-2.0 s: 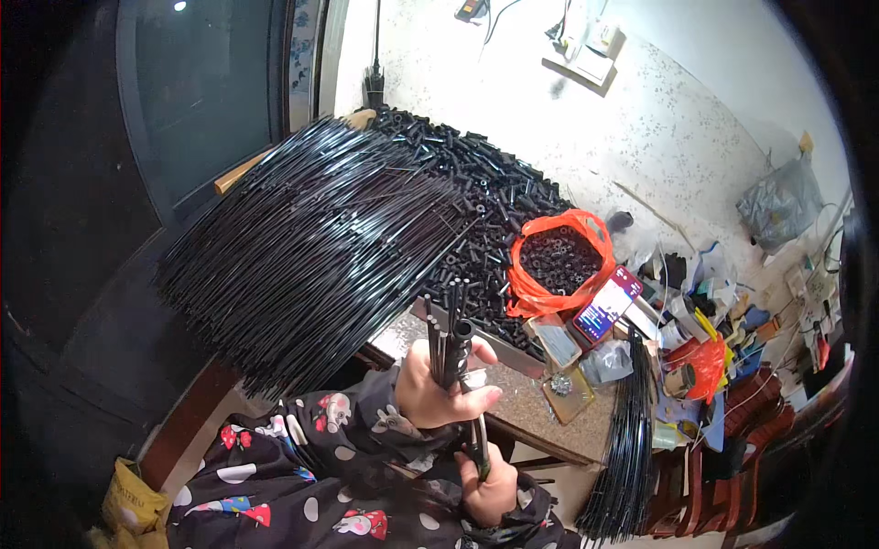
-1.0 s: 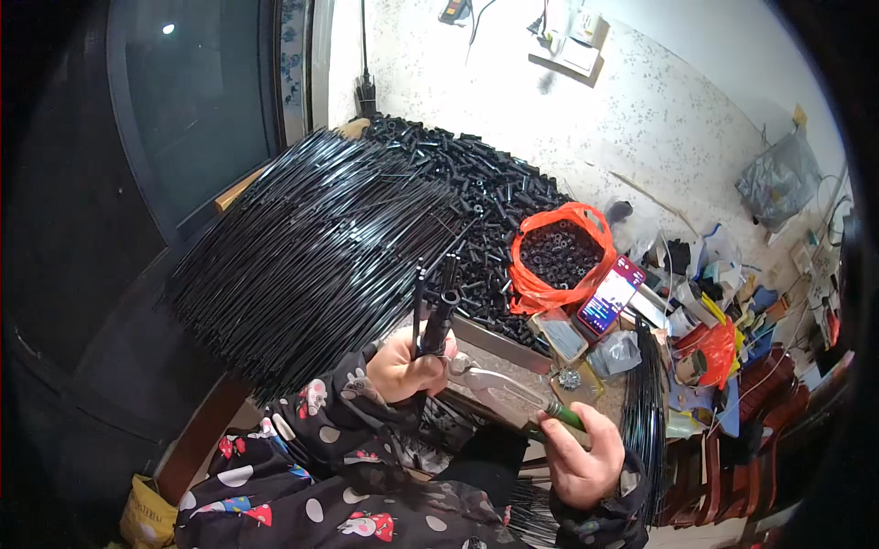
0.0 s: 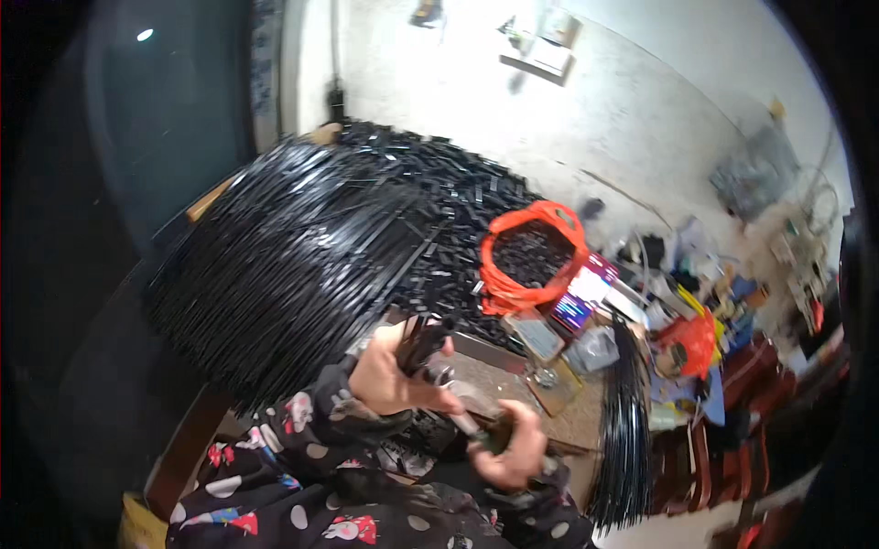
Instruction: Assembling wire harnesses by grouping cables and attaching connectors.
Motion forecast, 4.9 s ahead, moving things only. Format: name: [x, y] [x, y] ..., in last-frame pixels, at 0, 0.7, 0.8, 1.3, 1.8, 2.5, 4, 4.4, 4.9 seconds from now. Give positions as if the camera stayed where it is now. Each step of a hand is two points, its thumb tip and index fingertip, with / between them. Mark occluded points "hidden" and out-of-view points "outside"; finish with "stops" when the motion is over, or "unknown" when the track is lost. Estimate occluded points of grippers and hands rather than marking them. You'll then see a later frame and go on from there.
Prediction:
green-handled pincers: [467, 410] [454, 436] [454, 436] [455, 437] [539, 355] [530, 356] [567, 387] [452, 427] [473, 432]
black rib bundle with tube connector: [420, 349] [425, 340] [426, 348] [444, 361] [432, 356] [423, 351] [464, 380] [417, 342] [432, 362]
left hand: [461, 404]/[443, 350] [456, 416]/[455, 363] [462, 413]/[453, 366] [484, 387]/[470, 368] [474, 393]/[469, 354] [465, 385]/[459, 355] [494, 430]/[504, 366] [457, 394]/[458, 356] [458, 389]/[443, 380]
right hand: [473, 434]/[495, 404] [444, 468]/[444, 445] [448, 472]/[437, 445] [429, 477]/[431, 478] [538, 382]/[549, 372] [540, 385]/[544, 369] [474, 407]/[498, 392] [457, 466]/[445, 446] [477, 462]/[475, 451]

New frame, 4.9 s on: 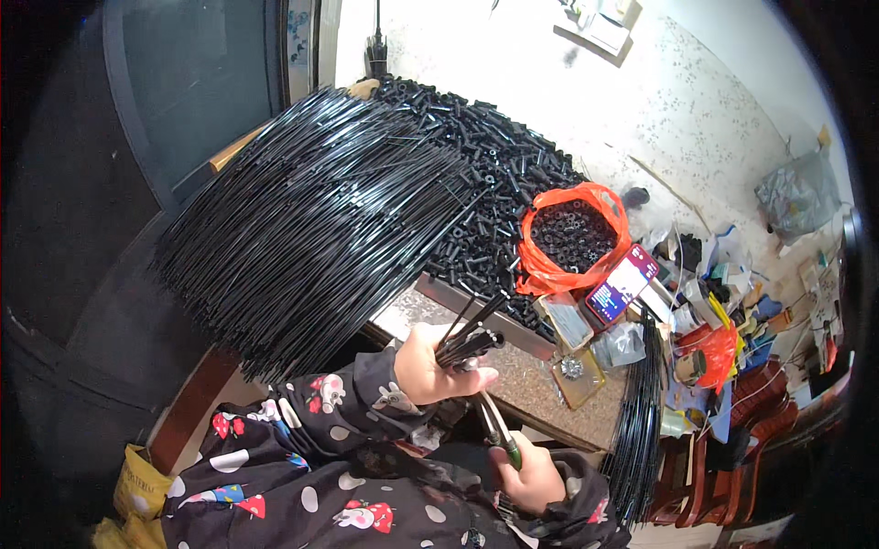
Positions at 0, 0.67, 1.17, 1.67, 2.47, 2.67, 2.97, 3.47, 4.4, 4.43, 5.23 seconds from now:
green-handled pincers: [494, 423] [491, 411] [533, 386] [540, 381] stops
black rib bundle with tube connector: [464, 346] [462, 328] [368, 286] [515, 412] [514, 404] [521, 418] [546, 376] [548, 392] [469, 424] [470, 426] [480, 422]
black plastic ring cap: hidden hidden hidden hidden hidden hidden hidden hidden [509, 371] [506, 374] [518, 399]
left hand: [489, 378]/[474, 366] [503, 376]/[493, 350] [394, 327]/[389, 319] [376, 314]/[389, 344] [526, 403]/[529, 388] [534, 417]/[524, 408] [562, 281]/[560, 275] [542, 242]/[543, 239] [496, 380]/[507, 363] [495, 381]/[506, 365] [500, 390]/[515, 385]
right hand: [494, 454]/[493, 441] [484, 442]/[488, 407] [529, 408]/[550, 400] [678, 470]/[663, 438] [541, 404]/[545, 392] [541, 419]/[544, 408] [584, 373]/[581, 368] [591, 374]/[588, 369] [509, 409]/[518, 398] [510, 408]/[518, 397] [519, 407]/[517, 380]

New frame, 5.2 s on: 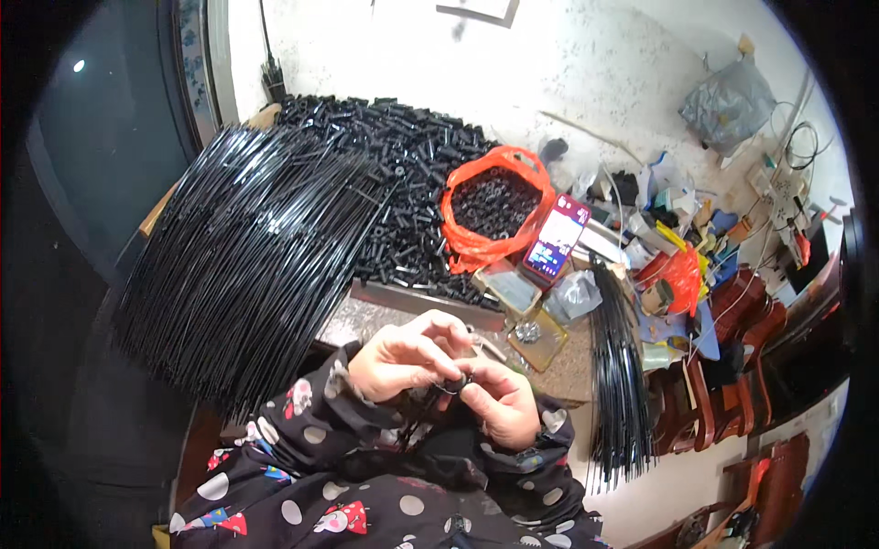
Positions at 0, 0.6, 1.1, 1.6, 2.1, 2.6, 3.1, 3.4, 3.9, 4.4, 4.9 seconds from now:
green-handled pincers: [492, 350] [492, 350] [492, 350] [492, 350] [499, 355] [471, 377] [442, 419] [451, 379] [455, 377] [472, 378] [454, 411]
black rib bundle with tube connector: [429, 409] [461, 402] [447, 423] [433, 404] [410, 377] [385, 343] [384, 370] [378, 345] [385, 351] [401, 357] [408, 362]
black plastic ring cap: [460, 377] [482, 366] [458, 394] [436, 376] [411, 366] [397, 353] [384, 339] [375, 331] [381, 333] [396, 337] [405, 343]
left hand: [438, 373]/[451, 364] [468, 379]/[465, 361] [461, 406]/[479, 393] [430, 386]/[449, 391] [449, 381]/[440, 380] [389, 303]/[429, 298] [393, 324]/[440, 331] [416, 334]/[426, 324] [435, 380]/[423, 332] [443, 395]/[426, 343] [452, 375]/[438, 354]
right hand: [464, 385]/[456, 359] [481, 380]/[489, 360] [451, 408]/[474, 359] [456, 403]/[479, 376] [499, 395]/[510, 370] [480, 436]/[487, 419] [484, 451]/[465, 456] [481, 420]/[488, 377] [477, 416]/[487, 375] [485, 408]/[496, 372] [460, 453]/[444, 418]

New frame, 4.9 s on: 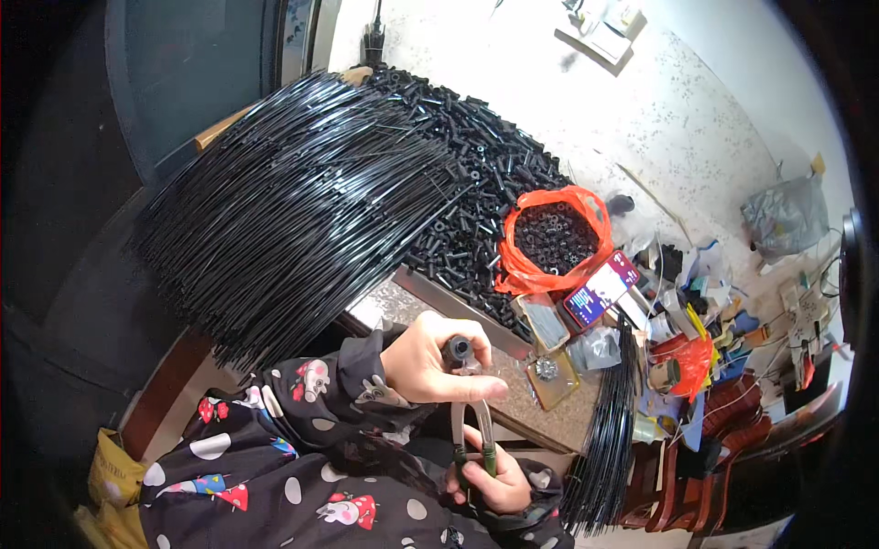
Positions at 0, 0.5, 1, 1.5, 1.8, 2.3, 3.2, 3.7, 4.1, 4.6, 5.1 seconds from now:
green-handled pincers: [472, 425] [525, 367] [525, 343] [517, 340] [586, 348] [602, 382] [470, 417] [480, 424] [465, 423] [475, 423] [493, 376]
black rib bundle with tube connector: [456, 366] [441, 352] [454, 358] [443, 365] [462, 389] [487, 407] [445, 360] [454, 363] [445, 363] [449, 368] [430, 359]
black plastic ring cap: [459, 347] [443, 340] [457, 348] [446, 354] [463, 377] [490, 394] [448, 342] [455, 349] [447, 344] [449, 351] [434, 347]
left hand: [496, 392]/[488, 368] [490, 381]/[491, 334] [492, 386]/[498, 339] [485, 385]/[485, 354] [494, 408]/[501, 382] [526, 425]/[535, 371] [483, 396]/[495, 356] [487, 373]/[479, 358] [490, 378]/[487, 340] [496, 378]/[487, 362] [473, 359]/[481, 339]
right hand: [464, 467]/[455, 428] [503, 405]/[507, 400] [544, 377]/[546, 360] [536, 370]/[542, 357] [553, 368]/[563, 366] [507, 409]/[525, 397] [466, 465]/[459, 428] [475, 458]/[477, 436] [455, 453]/[466, 416] [462, 447]/[473, 412] [493, 402]/[513, 393]

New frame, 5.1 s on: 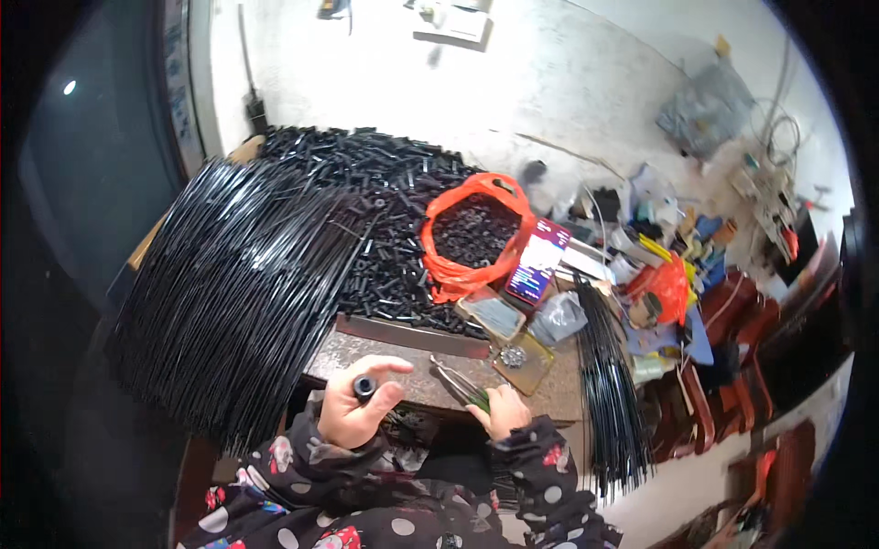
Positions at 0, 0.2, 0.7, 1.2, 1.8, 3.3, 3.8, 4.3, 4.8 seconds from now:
black rib bundle with tube connector: [364, 398] [349, 394] [556, 390] [604, 358] hidden hidden hidden hidden hidden
black plastic ring cap: [364, 386] [349, 384] [543, 354] hidden hidden hidden hidden hidden hidden
bunch of loose black ribs: hidden hidden hidden hidden hidden [295, 123] [390, 189] [429, 270] [451, 278]
left hand: [401, 385]/[406, 364] [380, 382]/[390, 360] [362, 356]/[374, 290] [321, 342]/[315, 338] [253, 286]/[246, 282] [262, 162]/[258, 176] [402, 216]/[399, 225] [448, 298]/[460, 290] [449, 355]/[461, 348]
right hand: [471, 408]/[488, 393] [474, 405]/[490, 384] [553, 407]/[570, 377] [607, 393]/[622, 381] [467, 409]/[470, 390] [471, 393]/[473, 379] [482, 392]/[483, 376] [416, 395]/[427, 367] [453, 379]/[432, 389]

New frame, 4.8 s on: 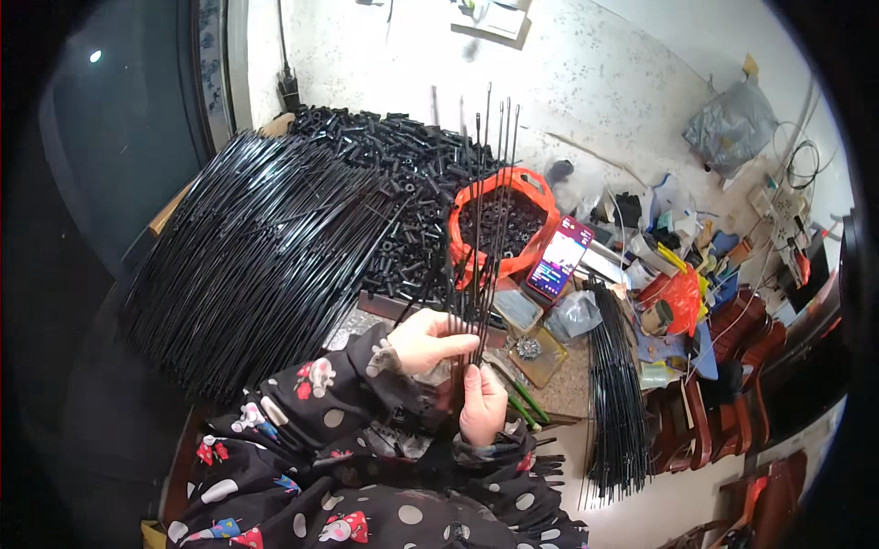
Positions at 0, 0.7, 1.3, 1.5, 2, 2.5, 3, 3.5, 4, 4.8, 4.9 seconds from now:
bunch of loose black ribs: [481, 268] [451, 229] [458, 244] [468, 249] [445, 263] [459, 379] [440, 345] [426, 374] [427, 361] [431, 337] [431, 338]
left hand: [474, 341]/[485, 336] [475, 302]/[480, 277] [467, 262]/[488, 274] [468, 293]/[486, 306] [456, 263]/[474, 278] [448, 431]/[467, 425] [431, 392]/[429, 333] [417, 408]/[440, 402] [428, 410]/[451, 402] stops
right hand: [473, 366]/[452, 375] [566, 322]/[544, 327] [439, 375]/[436, 366] [451, 368]/[443, 358] [433, 393]/[427, 384] [479, 332]/[441, 347] [543, 328]/[456, 334] [461, 304]/[457, 293] [467, 314]/[452, 306] [463, 328]/[445, 339] [472, 313]/[454, 332]

